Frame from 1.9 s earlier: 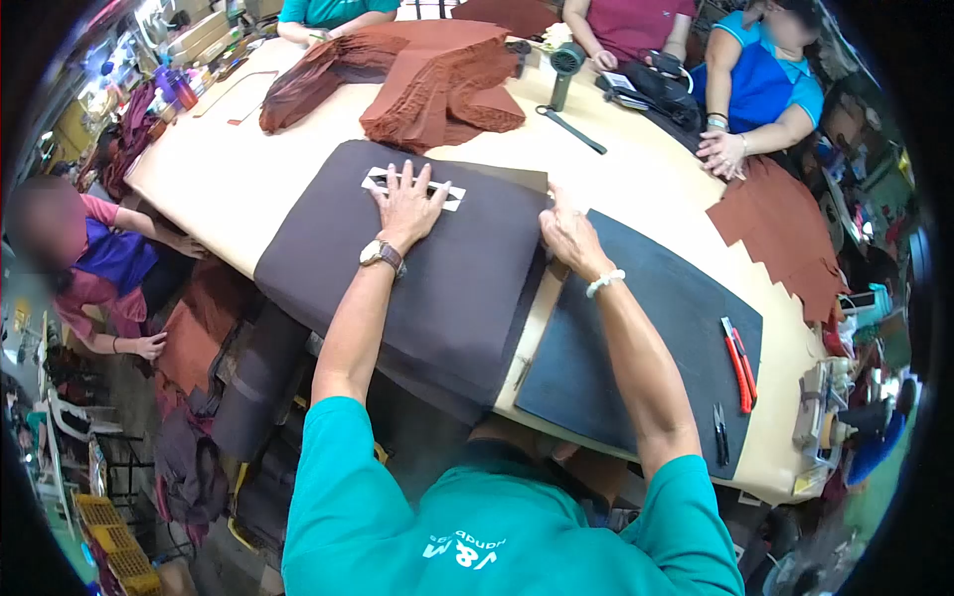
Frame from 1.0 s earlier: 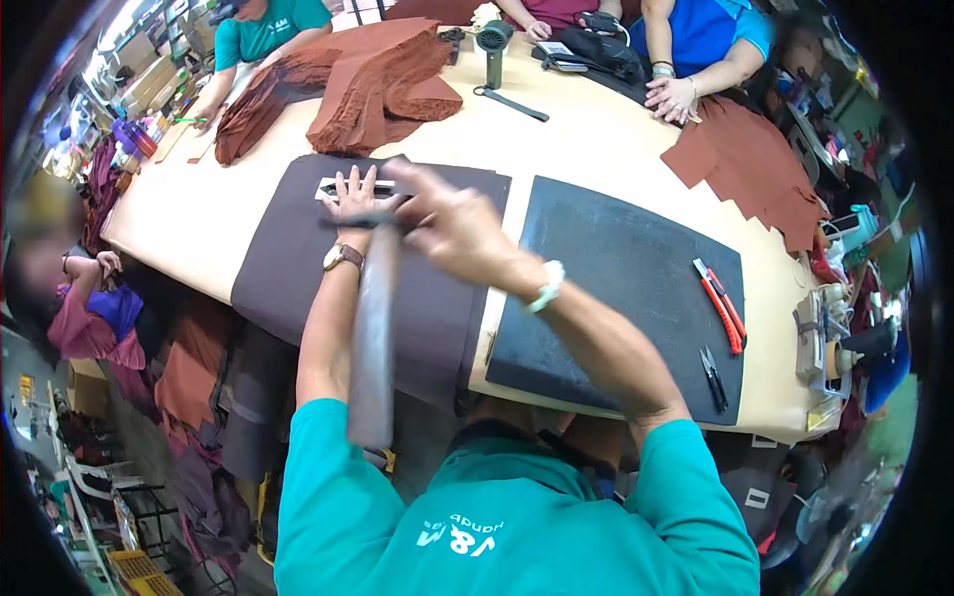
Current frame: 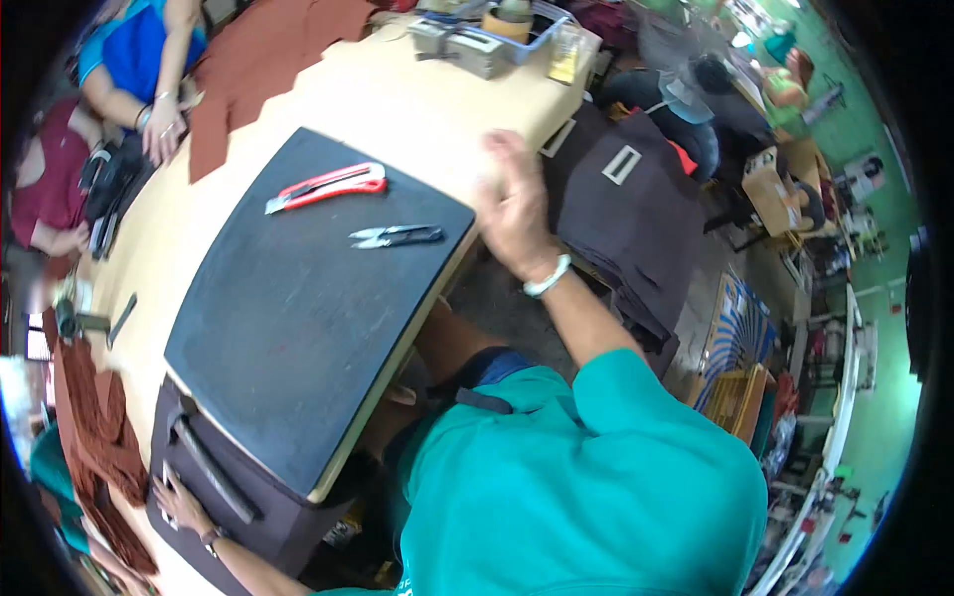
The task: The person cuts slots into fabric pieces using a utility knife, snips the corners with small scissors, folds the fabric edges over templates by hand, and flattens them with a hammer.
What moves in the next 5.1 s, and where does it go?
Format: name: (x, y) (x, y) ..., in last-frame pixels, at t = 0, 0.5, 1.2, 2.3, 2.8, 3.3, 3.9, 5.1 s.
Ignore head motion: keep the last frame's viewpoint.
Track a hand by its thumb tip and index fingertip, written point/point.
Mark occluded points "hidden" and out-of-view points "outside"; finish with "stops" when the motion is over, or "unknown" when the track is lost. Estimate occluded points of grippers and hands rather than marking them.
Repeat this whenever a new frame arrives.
dark fabric piece with white slot template: (626, 209) (636, 202) (606, 155) (254, 413) (336, 526) (354, 565) (264, 456) (258, 420)
small black thread snips: (398, 235) (398, 235) (398, 235) (398, 235) (398, 235) (398, 235) (398, 235) (338, 297)
left hand: (173, 490)/(161, 465) (159, 441)/(128, 450) (577, 371)/(480, 221) (199, 347)/(212, 340) (282, 566)/(239, 571) outside (151, 356)/(142, 344) (356, 361)/(281, 354)
right hand: (482, 174)/(486, 144) (565, 184)/(571, 170) (605, 234)/(572, 180) (257, 328)/(246, 317) (329, 489)/(312, 492) (413, 535)/(395, 531) (346, 321)/(331, 300) (361, 296)/(356, 289)

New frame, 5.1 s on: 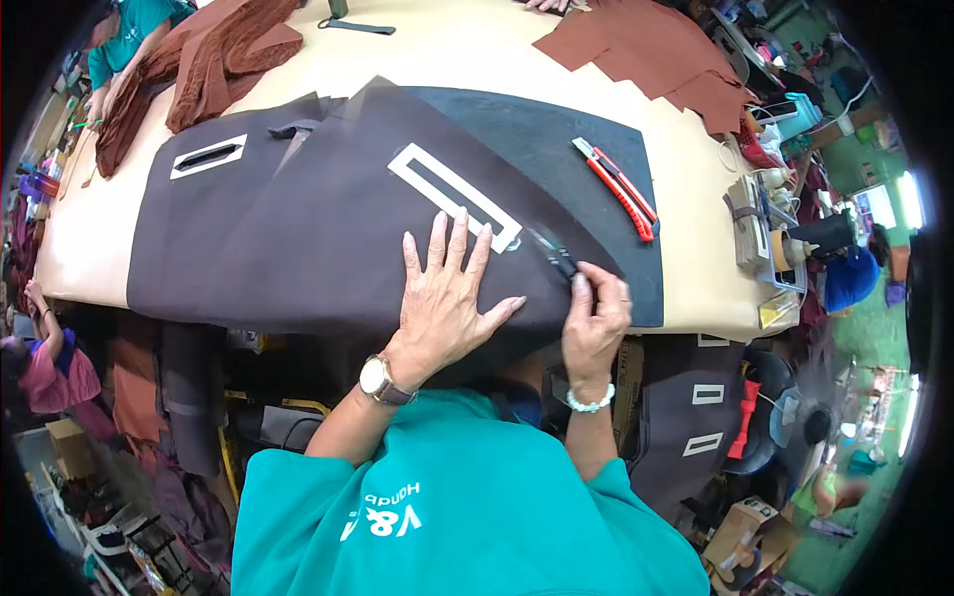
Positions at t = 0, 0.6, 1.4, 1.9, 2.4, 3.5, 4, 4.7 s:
dark fabric piece with white slot template: (402, 231) (390, 275) (377, 265) (377, 265) (377, 265) (377, 265) (399, 241) (413, 255)
red utility knife: (619, 188) (602, 168) (460, 187) (449, 171) (447, 165) (581, 197) (606, 173) (606, 185)
small black thread snips: (558, 255) (576, 266) (576, 266) (576, 266) (576, 266) (576, 266) (576, 266) (526, 230)
left hand: (514, 301)/(483, 226) (460, 222)/(403, 167) unknown
right hand: (579, 279)/(581, 272) (607, 205)/(618, 174) (484, 213)/(465, 168) (481, 190)/(452, 156) (471, 170)/(453, 155) (593, 231)/(598, 209) (611, 193)/(635, 177) (527, 214)/(514, 206)

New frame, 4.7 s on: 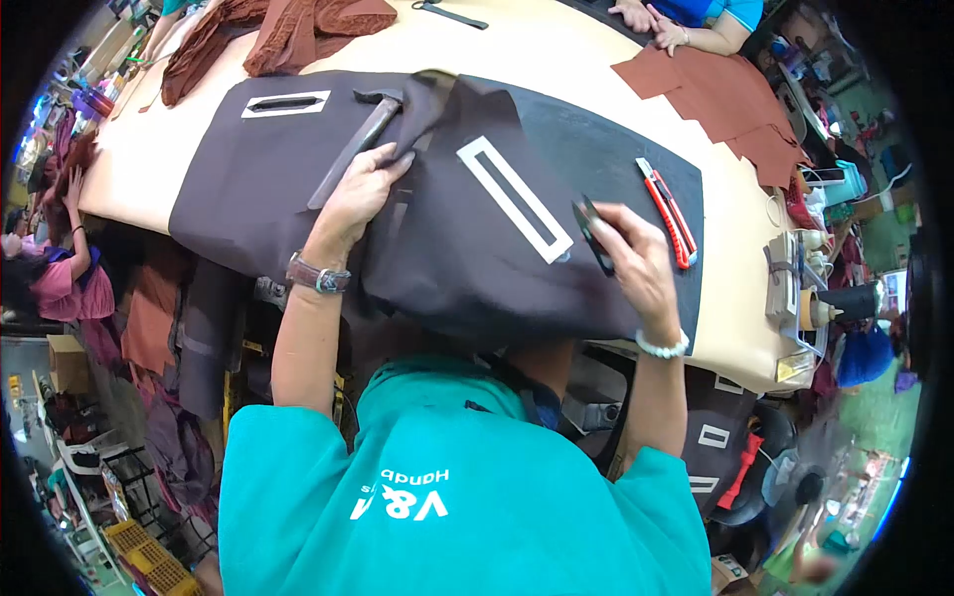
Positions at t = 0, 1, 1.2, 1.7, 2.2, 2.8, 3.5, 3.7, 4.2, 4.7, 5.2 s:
dark fabric piece with white slot template: (477, 238) (481, 279) (484, 283) (492, 283) (495, 287) (510, 286) (519, 277) (523, 273) (522, 292) (481, 267) (476, 293)
small black thread snips: (593, 235) (534, 246) (544, 250) (553, 252) (549, 252) (548, 274) (570, 281) (616, 288) (596, 240) (612, 306) (645, 314)
left hand: (412, 157)/(406, 157) (484, 179)/(484, 167) (496, 189)/(501, 179) (504, 198)/(479, 183) (513, 213)/(499, 194) (522, 215)/(528, 213) (524, 211)/(497, 204) (541, 210)/(521, 199) (548, 236)/(551, 223) (459, 153)/(446, 133) (494, 276)/(504, 251)
right hand: (598, 220)/(586, 211) (544, 228)/(539, 232) (552, 225)/(552, 230) (559, 227)/(561, 234) (553, 234)/(560, 237) (563, 248)/(561, 258) (581, 260)/(583, 259) (576, 269)/(604, 234) (588, 245)/(588, 225) (594, 314)/(591, 303) (607, 308)/(612, 284)

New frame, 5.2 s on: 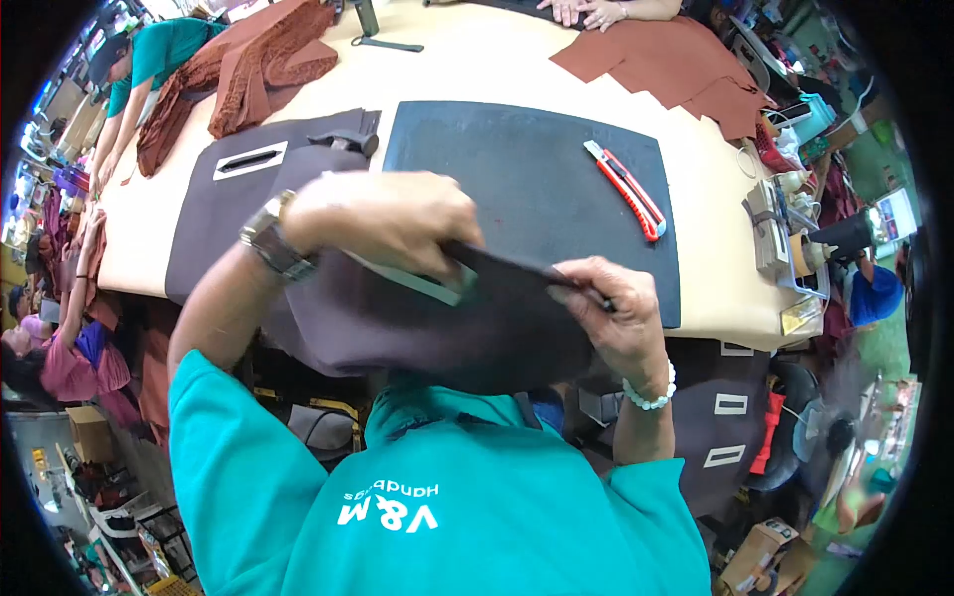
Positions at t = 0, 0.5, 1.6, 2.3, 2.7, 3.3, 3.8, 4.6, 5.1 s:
dark fabric piece with white slot template: (432, 305) (227, 270) (404, 257) (410, 255) (416, 257) (425, 255) (419, 261) (408, 260) (437, 280)
small black thread snips: (587, 294) (587, 272) (528, 275) (523, 290) (531, 292) (625, 267) (634, 279) stops
left hand: (436, 286)/(445, 261) (187, 178)/(189, 190) (493, 235)/(501, 226) (495, 236)/(502, 239) (506, 246)/(514, 260) (504, 227)/(510, 222) (504, 240)/(512, 233) (488, 213)/(494, 205) (325, 200)/(306, 184)
right hand: (554, 295)/(553, 271) (594, 251)/(578, 240) (531, 257)/(535, 254) (544, 274)/(534, 283) (548, 270)/(547, 278) (621, 260)/(630, 247) (535, 251)/(531, 236) (511, 260)/(523, 225) (567, 285)/(571, 243)

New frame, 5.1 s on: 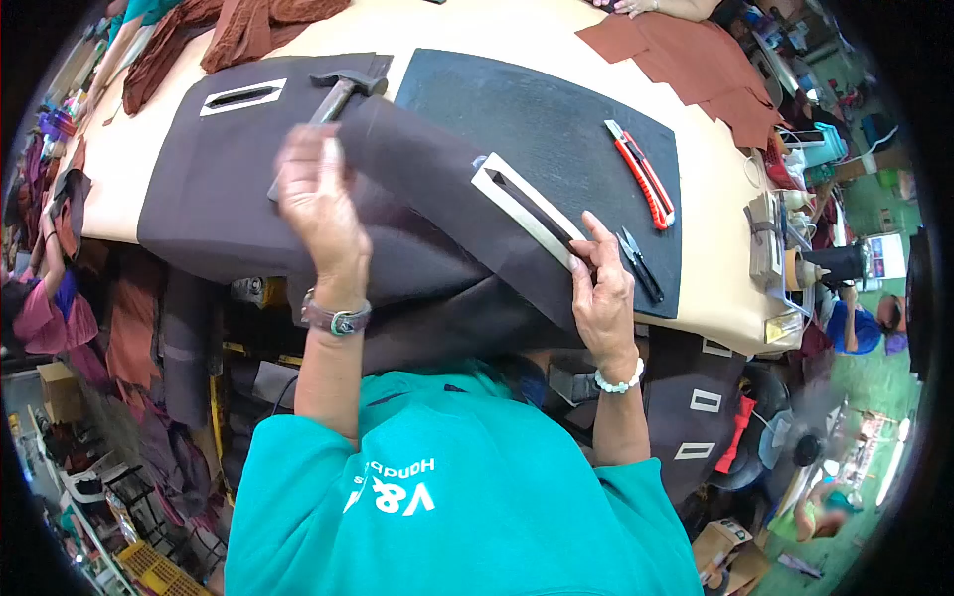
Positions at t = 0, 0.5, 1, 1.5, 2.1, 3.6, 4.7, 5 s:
dark fabric piece with white slot template: (440, 238) (450, 266) (446, 260) (434, 261) (415, 262) (477, 167) (479, 164) (464, 170)
left hand: (330, 136)/(310, 117) (524, 239)/(533, 231) (483, 225)/(489, 214) (481, 222)/(481, 206) (450, 208)/(442, 176) (543, 233)/(529, 213) (525, 235)/(534, 223) (474, 242)/(471, 231)
right hand: (578, 261)/(589, 218) (567, 259)/(575, 227) (582, 268)/(591, 244) (503, 217)/(529, 163) (467, 213)/(489, 149) (601, 217)/(603, 201) (569, 216)/(581, 177) (559, 219)/(575, 166)

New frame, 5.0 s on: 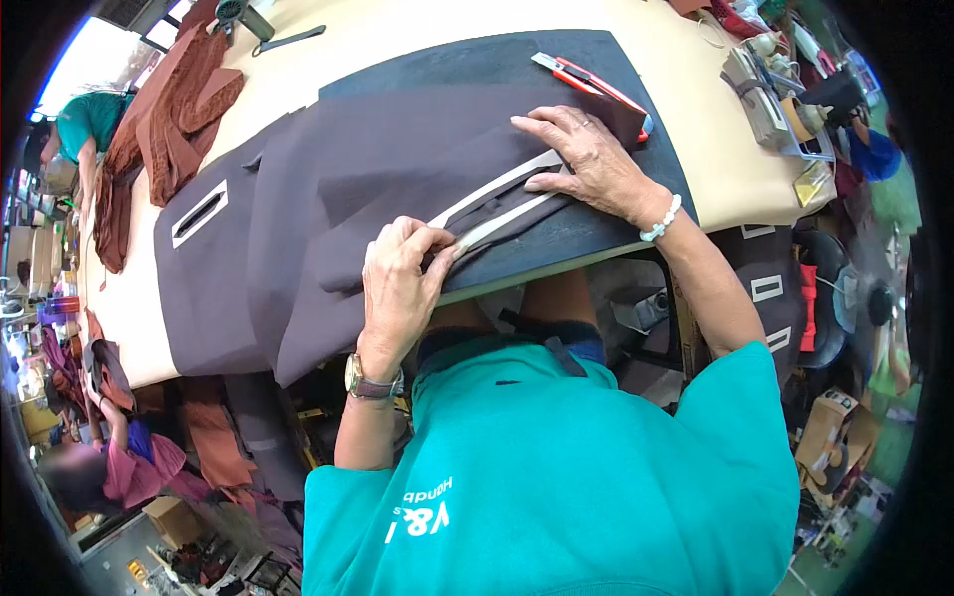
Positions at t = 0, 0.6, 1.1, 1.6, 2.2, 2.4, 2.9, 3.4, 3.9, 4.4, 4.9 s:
dark fabric piece with white slot template: (410, 186) (399, 192) (390, 198) (390, 203) (383, 201) (382, 201) (313, 343) (227, 445) (250, 340) (215, 361) (246, 264)
left hand: (453, 249)/(445, 241) (442, 258)/(433, 246) (437, 263)/(421, 249) (438, 270)/(419, 250) (344, 282)/(312, 283) (340, 284)/(326, 281) (284, 443)/(288, 438) (113, 452)/(105, 453) (157, 331)/(156, 318) (140, 383)/(125, 372) (149, 254)/(144, 240)
right hand: (529, 183)/(517, 123) (511, 197)/(495, 130) (466, 222)/(441, 163) (444, 258)/(413, 188) (625, 74)/(628, 53) (635, 90)/(633, 57) (385, 399)/(341, 383) (239, 394)/(182, 325) (286, 282)/(249, 239) (274, 273)/(226, 214) (263, 142)/(249, 96)

